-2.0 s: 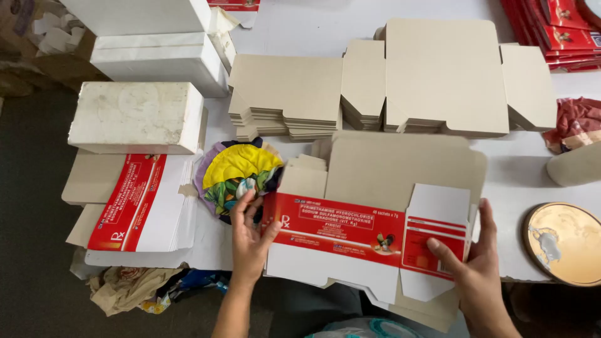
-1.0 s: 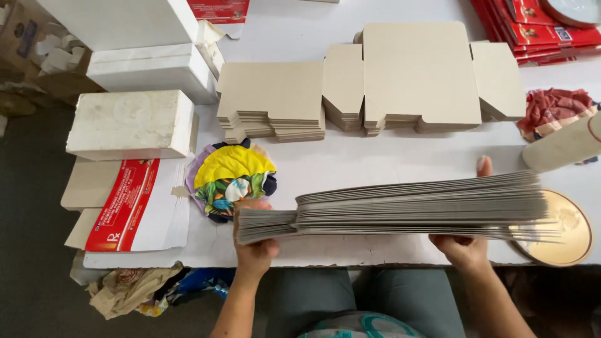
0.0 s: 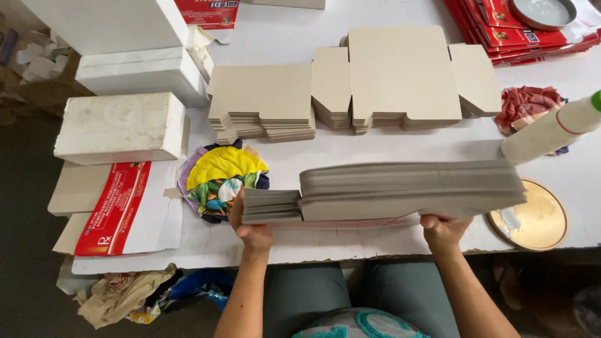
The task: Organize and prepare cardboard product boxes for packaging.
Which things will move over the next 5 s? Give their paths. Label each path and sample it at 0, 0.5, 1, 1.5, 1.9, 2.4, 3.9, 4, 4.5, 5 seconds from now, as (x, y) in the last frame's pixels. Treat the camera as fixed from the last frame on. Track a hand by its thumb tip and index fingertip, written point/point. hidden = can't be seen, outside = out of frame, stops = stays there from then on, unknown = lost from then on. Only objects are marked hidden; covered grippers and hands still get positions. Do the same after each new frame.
stack of folded red-and-white printed cartons: (380, 195) (380, 196) (383, 205) (382, 191) (382, 217) (381, 201) (347, 192) stops
left hand: (237, 231)/(256, 196) (277, 253)/(243, 186) (290, 241)/(274, 199) (255, 252)/(243, 164) (268, 259)/(269, 216) (278, 242)/(270, 205) (315, 200)/(299, 182) (318, 203)/(300, 181) (320, 205)/(300, 181) (317, 201)/(298, 180)
right hand: (425, 223)/(427, 214) (425, 232)/(427, 200) (423, 230)/(466, 164) (416, 218)/(417, 199) (413, 223)/(416, 194) (422, 226)/(433, 211) (388, 197)/(408, 156) (369, 226)/(404, 161) (370, 233)/(403, 159) (375, 217)/(401, 159)

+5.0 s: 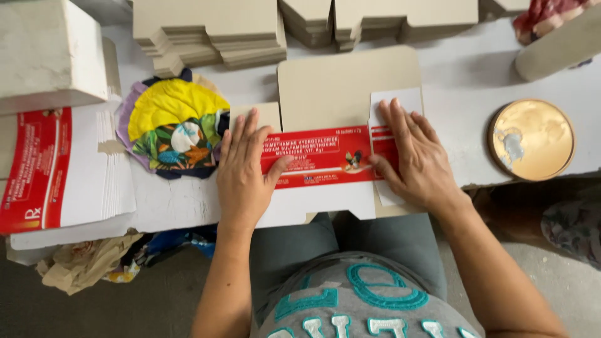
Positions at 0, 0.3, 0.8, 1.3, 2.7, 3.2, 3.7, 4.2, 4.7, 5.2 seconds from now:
left hand: (293, 157)/(268, 130) (323, 158)/(318, 149) (359, 161)/(359, 128) (359, 163)/(364, 134) (379, 189)/(367, 133) (380, 189)/(368, 134) (380, 190)/(369, 136) (382, 187)/(370, 132) (372, 181)/(356, 123) (242, 168)/(221, 140)
right hand: (362, 170)/(399, 99) (386, 146)/(395, 99) (384, 150)/(397, 103) (387, 149)/(399, 101) (566, 73)/(593, 49) (572, 67)/(578, 62) (574, 62)/(585, 55) unknown

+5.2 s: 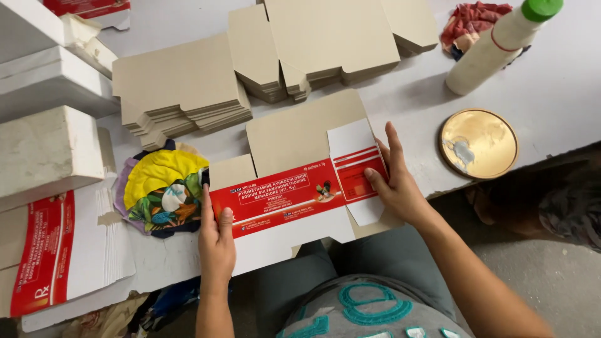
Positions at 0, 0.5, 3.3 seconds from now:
stack of folded red-and-white printed cartons: (299, 186) (299, 237) (286, 219)
left hand: (227, 209)/(207, 187) (225, 278)/(211, 271) (209, 287)/(207, 263)
right hand: (369, 172)/(393, 125) (370, 209)/(387, 156) (353, 190)/(377, 138)

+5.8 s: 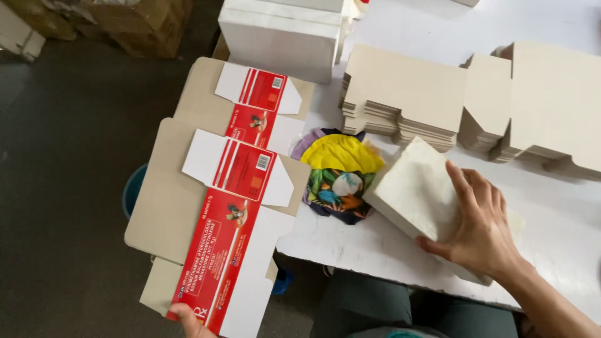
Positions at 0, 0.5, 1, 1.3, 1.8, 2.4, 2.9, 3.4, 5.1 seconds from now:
stack of folded red-and-white printed cartons: hidden (225, 229) (228, 199) (227, 146) (231, 158) (230, 155) (236, 162) (231, 173) (265, 174)
worn white rectangular block: (432, 207) (421, 225) (421, 225) (421, 225) (421, 225) (438, 225) (408, 219) (217, 94) (313, 106)
right hand: (418, 247)/(452, 165) (285, 173)/(295, 119) (273, 130)/(274, 79) (268, 81)/(275, 36) (269, 97)/(263, 42) (416, 255)/(441, 178) (402, 248)/(424, 151) (230, 119)/(203, 23) (437, 226)/(447, 226)

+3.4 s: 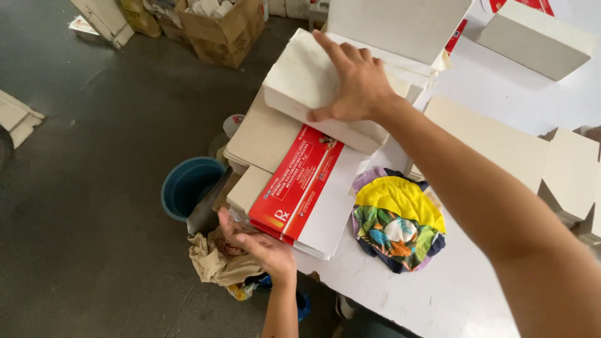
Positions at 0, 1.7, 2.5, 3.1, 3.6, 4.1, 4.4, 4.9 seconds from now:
stack of folded red-and-white printed cartons: (296, 169) (299, 152) stops
left hand: (237, 237)/(223, 211) (393, 319)/(381, 287) outside/(478, 319) outside outside outside outside outside
right hand: (314, 119)/(320, 30) (489, 273)/(500, 275) (495, 273)/(502, 273) (495, 270)/(504, 272) (500, 271)/(501, 277) (486, 274)/(495, 278) (491, 272)/(488, 270) (490, 271)/(500, 276)

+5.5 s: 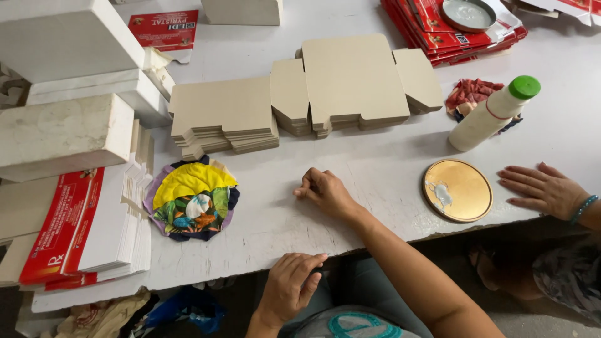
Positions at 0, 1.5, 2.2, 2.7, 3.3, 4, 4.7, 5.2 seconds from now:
stack of flat beige unfolded box blanks: (308, 93) (308, 93) (308, 93) (308, 93) (308, 93) (308, 93) (323, 94) (322, 80)
left hand: (321, 272)/(324, 253) (336, 287)/(338, 274) (299, 267)/(302, 261) (227, 218)/(227, 203) (221, 215)/(216, 196) (205, 207)/(203, 197) (194, 124)/(183, 121) (214, 73)/(193, 59)
right hand: (295, 189)/(307, 188) (303, 174)/(307, 181) (303, 180)/(302, 181) (319, 177)/(320, 189) (214, 295)/(217, 287) (346, 115)/(344, 114) (421, 88)/(454, 72) (417, 80)/(455, 60)

